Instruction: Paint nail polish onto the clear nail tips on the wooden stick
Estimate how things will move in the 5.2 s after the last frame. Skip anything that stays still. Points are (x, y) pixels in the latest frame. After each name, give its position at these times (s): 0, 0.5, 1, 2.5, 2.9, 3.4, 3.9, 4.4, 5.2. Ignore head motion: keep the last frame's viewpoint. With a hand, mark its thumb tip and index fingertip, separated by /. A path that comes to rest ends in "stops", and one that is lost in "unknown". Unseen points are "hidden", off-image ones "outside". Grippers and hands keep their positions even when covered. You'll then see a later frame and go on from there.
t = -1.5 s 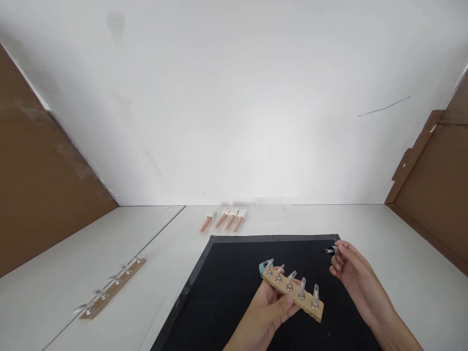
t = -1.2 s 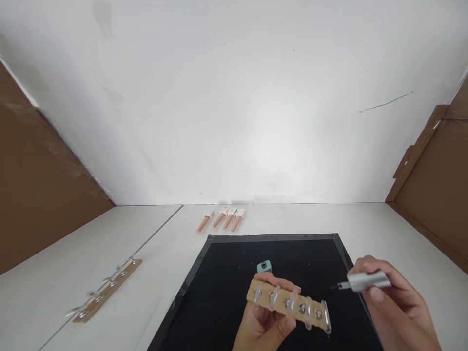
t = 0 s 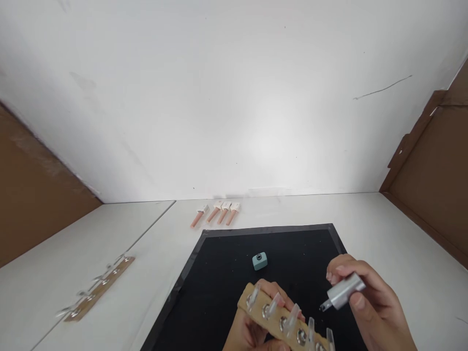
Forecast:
wooden stick with clear nail tips: (284, 325) (287, 316) (289, 315) (294, 319) (291, 327) (292, 323) (287, 326) (286, 329) (283, 324)
nail polish brush with silver cap: (341, 293) (337, 301) (335, 294) (336, 300) (336, 279) (334, 297) (338, 288) (333, 294) (333, 301)
left hand: (286, 349)/(279, 305) (293, 339)/(282, 299) (294, 332)/(283, 299) (300, 338)/(296, 307) (295, 350)/(293, 313) (297, 343)/(293, 307) (291, 347)/(288, 308) outside/(290, 313) (285, 348)/(281, 304)
right hand: (352, 294)/(335, 282) (350, 298)/(330, 286) (347, 289)/(331, 278) (340, 291)/(326, 286) (339, 269)/(331, 268) (341, 286)/(328, 285) (344, 277)/(330, 279) (339, 282)/(326, 285) (341, 297)/(325, 290)

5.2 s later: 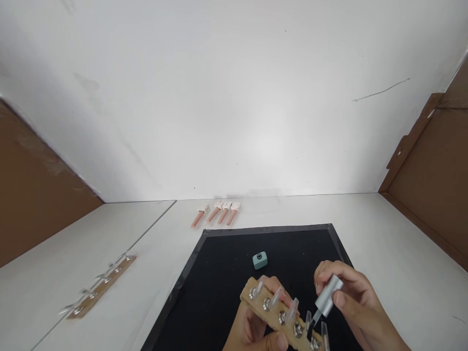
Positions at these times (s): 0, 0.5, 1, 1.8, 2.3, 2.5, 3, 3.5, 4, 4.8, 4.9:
wooden stick with clear nail tips: (282, 319) (276, 326) (282, 320) (280, 318) (281, 328) (280, 326) (284, 324) (279, 324) (281, 326) (277, 324) (275, 326)
nail polish brush with silver cap: (326, 298) (331, 288) (325, 299) (328, 301) (326, 289) (329, 286) (326, 296) (332, 291) (328, 294) (328, 295) (328, 290)
left hand: (283, 339)/(279, 300) outside/(276, 308) (282, 344)/(282, 303) (282, 339)/(282, 305) (282, 349)/(285, 314) (280, 350)/(282, 313) (286, 343)/(286, 313) (281, 349)/(279, 309) outside/(279, 310) (278, 349)/(275, 307) outside/(274, 309)
right hand: (333, 295)/(320, 289) (336, 279)/(325, 281) (330, 291)/(318, 289) (335, 293)/(321, 291) (328, 277)/(322, 282) (333, 277)/(325, 280) (328, 286)/(319, 287) (339, 282)/(326, 282) (333, 289)/(323, 286) (334, 290)/(323, 284) (334, 282)/(325, 280)

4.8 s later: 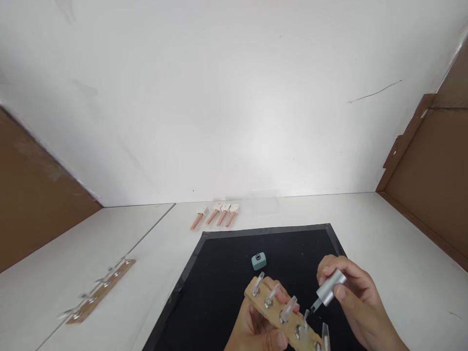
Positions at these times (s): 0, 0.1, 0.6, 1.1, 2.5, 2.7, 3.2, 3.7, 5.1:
left hand: (285, 338)/(281, 302) (284, 342)/(279, 304) (285, 330)/(281, 297) (283, 337)/(279, 302) (282, 326)/(284, 295) (283, 326)/(285, 295) (281, 332)/(282, 298) stops
right hand: (334, 285)/(324, 280) (334, 278)/(326, 276) (338, 295)/(324, 287) (338, 280)/(328, 279) (337, 297)/(322, 285) (335, 299)/(322, 286) (334, 287)/(323, 279) (336, 287)/(324, 281) (331, 282)/(319, 278)

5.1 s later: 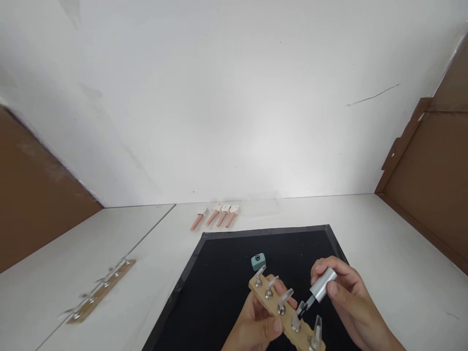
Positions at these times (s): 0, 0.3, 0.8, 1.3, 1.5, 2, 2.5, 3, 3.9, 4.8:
wooden stick with clear nail tips: (282, 310) (284, 310) (282, 311) (281, 313) (287, 313) (286, 319) (288, 316) (284, 323) (286, 305) (286, 312)
nail polish brush with silver cap: (320, 288) (319, 290) (321, 286) (325, 283) (322, 289) (322, 283) (320, 292) (326, 280) (325, 297) (326, 282)
left hand: (283, 327)/(284, 299) (285, 325)/(287, 299) (283, 327)/(285, 302) (282, 328)/(283, 304) (289, 330)/(285, 303) (287, 338)/(286, 310) (290, 336)/(288, 308) (285, 345)/(283, 308) (291, 317)/(283, 293) (289, 326)/(282, 300)
right hand: (327, 280)/(317, 276) (325, 286)/(314, 282) (326, 279)/(316, 278) (330, 274)/(319, 275) (328, 279)/(315, 280) (323, 268)/(317, 274) (325, 281)/(314, 281) (330, 270)/(319, 271) (334, 292)/(317, 280) (331, 275)/(319, 268)

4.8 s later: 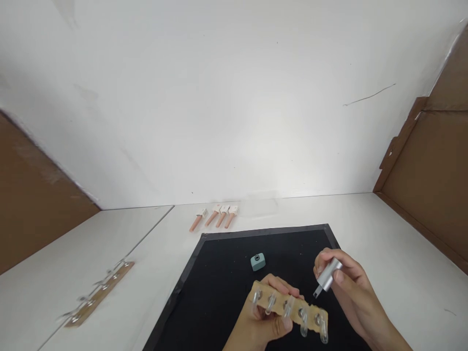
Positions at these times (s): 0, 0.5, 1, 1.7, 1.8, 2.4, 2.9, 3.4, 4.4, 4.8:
nail polish brush with silver cap: (328, 277) (324, 281) (327, 284) (326, 272) (327, 273) (322, 277) (316, 291) (324, 278) (323, 281) (317, 288)
right hand: (332, 270)/(320, 263) (328, 277)/(317, 269) (333, 277)/(320, 271) (331, 266)/(321, 261) (332, 267)/(321, 262) (328, 273)/(319, 265) (323, 291)/(313, 277) (328, 276)/(320, 268) (327, 277)/(319, 270) (320, 282)/(311, 274)

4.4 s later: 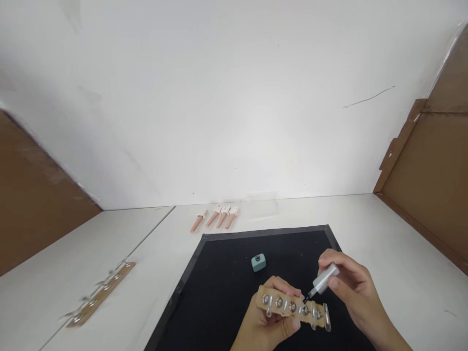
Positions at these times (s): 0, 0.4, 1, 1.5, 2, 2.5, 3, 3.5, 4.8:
wooden stick with clear nail tips: (292, 307) (295, 306) (293, 306) (293, 308) (293, 308) (292, 306) (287, 311) (284, 301) (287, 302)
nail polish brush with silver cap: (323, 281) (317, 287) (322, 284) (321, 281) (321, 277) (332, 270) (332, 289) (328, 305) (327, 303)
left hand: (300, 322)/(292, 299) (302, 320)/(294, 298) (300, 321)/(292, 298) (299, 322)/(292, 300) (299, 323)/(292, 300) (299, 318)/(293, 300) (289, 306)/(299, 299) (285, 302)/(293, 299) (290, 307)/(296, 301)
right hand: (327, 277)/(319, 270) (320, 281)/(311, 273) (326, 279)/(317, 272) (325, 276)/(318, 268) (324, 274)/(318, 269) (337, 261)/(329, 260) (336, 289)/(323, 284) (342, 319)/(319, 296) (344, 317)/(321, 297)

